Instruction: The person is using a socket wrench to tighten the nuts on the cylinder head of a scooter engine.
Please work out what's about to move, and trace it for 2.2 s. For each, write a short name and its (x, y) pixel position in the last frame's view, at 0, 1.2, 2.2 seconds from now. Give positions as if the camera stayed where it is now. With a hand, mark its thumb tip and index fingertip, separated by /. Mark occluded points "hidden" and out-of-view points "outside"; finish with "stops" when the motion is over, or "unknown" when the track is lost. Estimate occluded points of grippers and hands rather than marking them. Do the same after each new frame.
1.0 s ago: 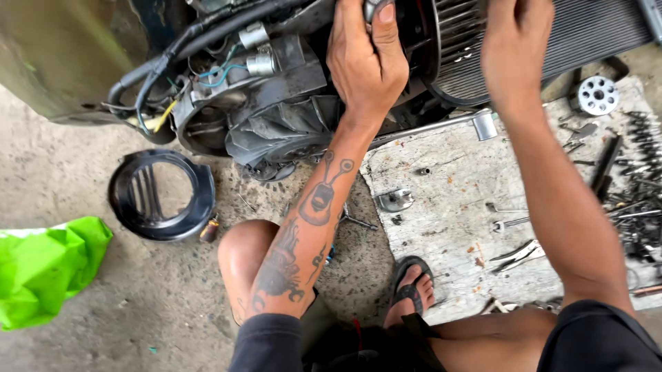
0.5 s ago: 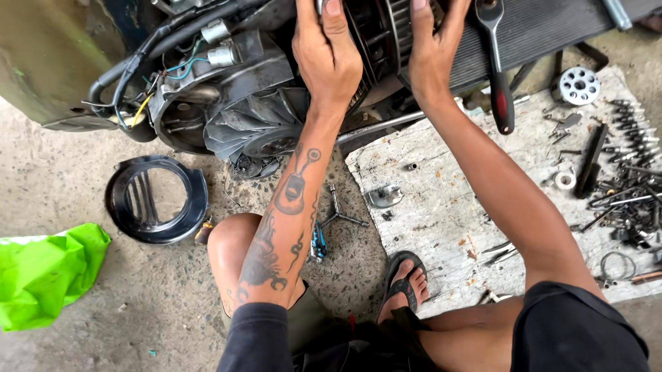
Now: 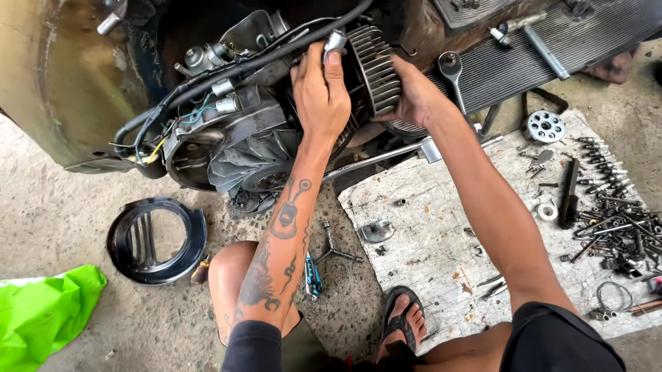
finned metal cylinder head: (375, 70) (464, 92) (408, 278)
chrome socket: (335, 42) (357, 45) hidden
left hand: (334, 51)/(338, 44) (362, 57)/(352, 39) (379, 276)/(374, 275)
right hand: (386, 54)/(379, 68) (486, 85)/(473, 95) (412, 307)/(396, 308)

